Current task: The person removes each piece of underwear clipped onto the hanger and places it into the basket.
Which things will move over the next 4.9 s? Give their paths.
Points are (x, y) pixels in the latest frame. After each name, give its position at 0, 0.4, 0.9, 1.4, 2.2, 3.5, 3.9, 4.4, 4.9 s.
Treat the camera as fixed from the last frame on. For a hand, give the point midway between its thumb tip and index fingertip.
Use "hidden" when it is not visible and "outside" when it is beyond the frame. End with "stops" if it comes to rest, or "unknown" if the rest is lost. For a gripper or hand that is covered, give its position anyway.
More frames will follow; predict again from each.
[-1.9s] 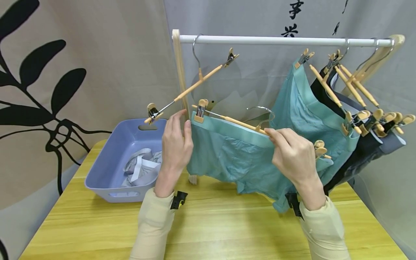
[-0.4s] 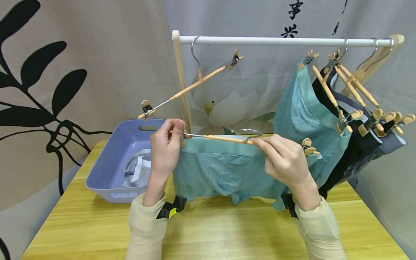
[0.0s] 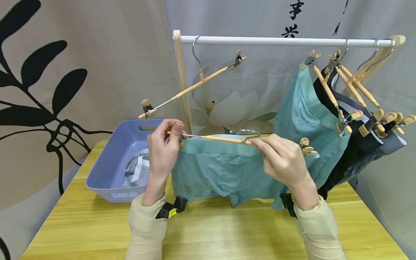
teal boxer briefs: (233, 170) (231, 170) (230, 171) (229, 171) (255, 198) (258, 195) (258, 194) (260, 191) (260, 190)
wooden clip hanger: (243, 142) (241, 142) (241, 142) (239, 142) (238, 143) (226, 148) (224, 151) (217, 147) (215, 148)
left hand: (179, 125) (177, 125) (176, 126) (174, 127) (174, 129) (215, 149) (214, 150) (206, 148) (204, 148)
right hand: (254, 142) (252, 142) (251, 143) (249, 143) (250, 143) (237, 146) (245, 143) (262, 139) (264, 139)

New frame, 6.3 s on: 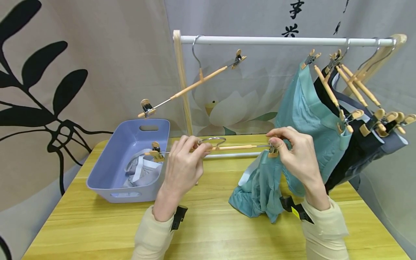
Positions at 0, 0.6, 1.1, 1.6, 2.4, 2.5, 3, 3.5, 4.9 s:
teal boxer briefs: (260, 189) (259, 190) (259, 190) (256, 203) (256, 203) (256, 203) (256, 203) (264, 203) (171, 150)
wooden clip hanger: (216, 148) (215, 148) (215, 148) (214, 148) (227, 152) (228, 152) (233, 145) (236, 146) (245, 143)
left hand: (206, 149) (206, 149) (204, 148) (203, 149) (215, 152) (217, 152) (249, 183) (262, 201) (160, 144)
right hand: (265, 138) (265, 137) (263, 135) (262, 136) (230, 152) (231, 152) (238, 148) (240, 147) (249, 145)

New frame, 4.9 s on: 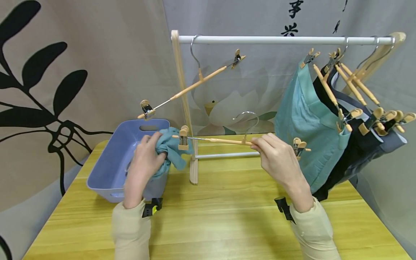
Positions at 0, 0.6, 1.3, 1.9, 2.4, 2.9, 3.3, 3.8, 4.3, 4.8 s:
teal boxer briefs: (170, 149) (144, 155) (151, 168) (138, 171) stops
wooden clip hanger: (244, 142) (243, 143) (243, 143) (245, 142) (245, 143) (246, 142) (248, 141) (248, 138) (252, 130) (266, 115)
left hand: (160, 144) (130, 148) (144, 152) (165, 148) (178, 138) (187, 128) (185, 127) (184, 131) (187, 129) (187, 129)
right hand: (248, 145) (247, 145) (248, 145) (249, 145) (249, 145) (250, 145) (252, 144) (253, 141) (257, 133) (272, 119)

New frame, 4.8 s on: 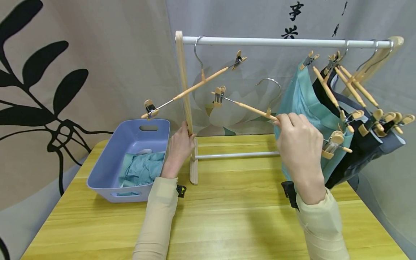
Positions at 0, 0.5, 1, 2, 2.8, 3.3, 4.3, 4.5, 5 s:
wooden clip hanger: (268, 116) (281, 101) (286, 93) (275, 78) (261, 78) (252, 81) (230, 83) (227, 83) (221, 83)
right hand: (274, 120) (288, 108) (294, 102) (283, 89) (268, 90) (258, 92) (237, 89) (235, 86) (224, 86)

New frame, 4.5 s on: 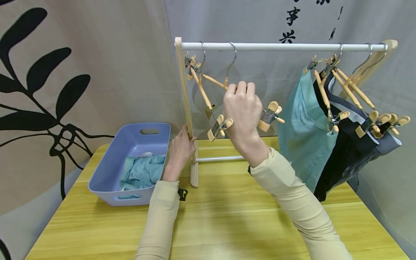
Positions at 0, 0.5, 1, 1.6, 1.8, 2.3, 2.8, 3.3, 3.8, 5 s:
teal boxer briefs: (306, 134) (306, 134) (306, 134) (306, 134) (306, 134) (306, 134) (306, 134) (306, 134) (294, 133) (285, 130)
right hand: (233, 90) (223, 90) (214, 106) (232, 113) (240, 112) (273, 99) (308, 76) (325, 86) (324, 96) (319, 96)

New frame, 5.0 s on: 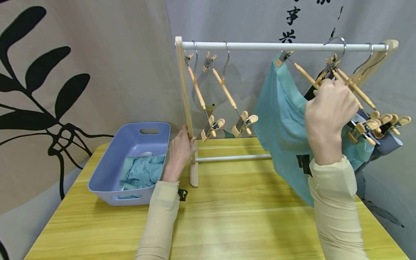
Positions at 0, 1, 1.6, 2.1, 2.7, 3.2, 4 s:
teal boxer briefs: (292, 132) (284, 140) (275, 149) (265, 156) (259, 164) (257, 171) (253, 176)
wooden clip hanger: (318, 87) (299, 97) (288, 102) (278, 113) (272, 125) (266, 132) (259, 139)
right hand: (321, 96) (302, 100) (288, 106) (278, 115) (274, 125) (267, 131) (260, 138)

